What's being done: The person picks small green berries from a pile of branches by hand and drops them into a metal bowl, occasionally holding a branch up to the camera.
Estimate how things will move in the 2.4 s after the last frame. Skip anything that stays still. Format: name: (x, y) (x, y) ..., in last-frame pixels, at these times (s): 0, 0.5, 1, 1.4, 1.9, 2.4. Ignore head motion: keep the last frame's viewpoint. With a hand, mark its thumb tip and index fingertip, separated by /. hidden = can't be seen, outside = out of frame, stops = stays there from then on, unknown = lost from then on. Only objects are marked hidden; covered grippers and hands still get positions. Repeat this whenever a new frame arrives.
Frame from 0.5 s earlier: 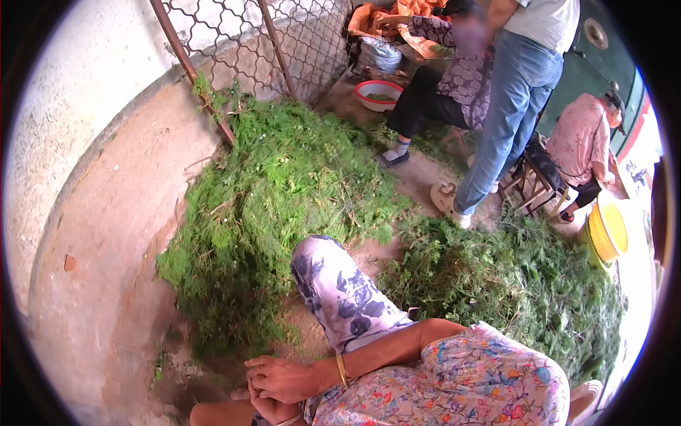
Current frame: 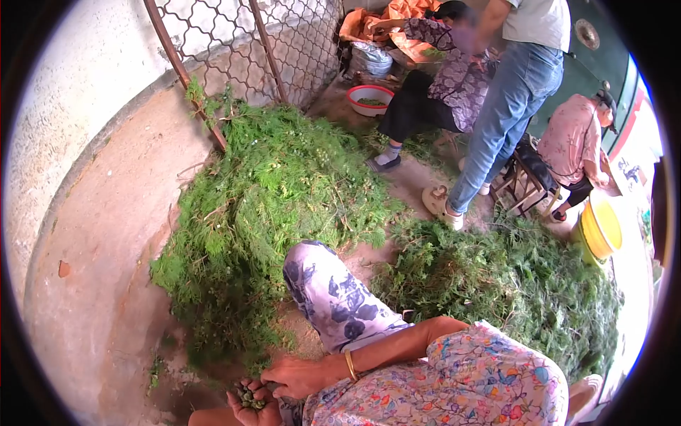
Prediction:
handful of small green berries: (251, 397) (252, 396) (259, 385) (263, 387) (264, 389) (271, 386)
left hand: (228, 391)/(237, 387) (229, 388)/(237, 379) (236, 386)/(243, 372) (243, 385)/(250, 372) (243, 386)/(250, 376) (248, 383)/(255, 374)
right hand: (278, 394)/(275, 383) (282, 394)/(280, 383) (275, 387)/(278, 372) (273, 391)/(262, 380) (271, 385)/(269, 379) (269, 373)/(272, 368)

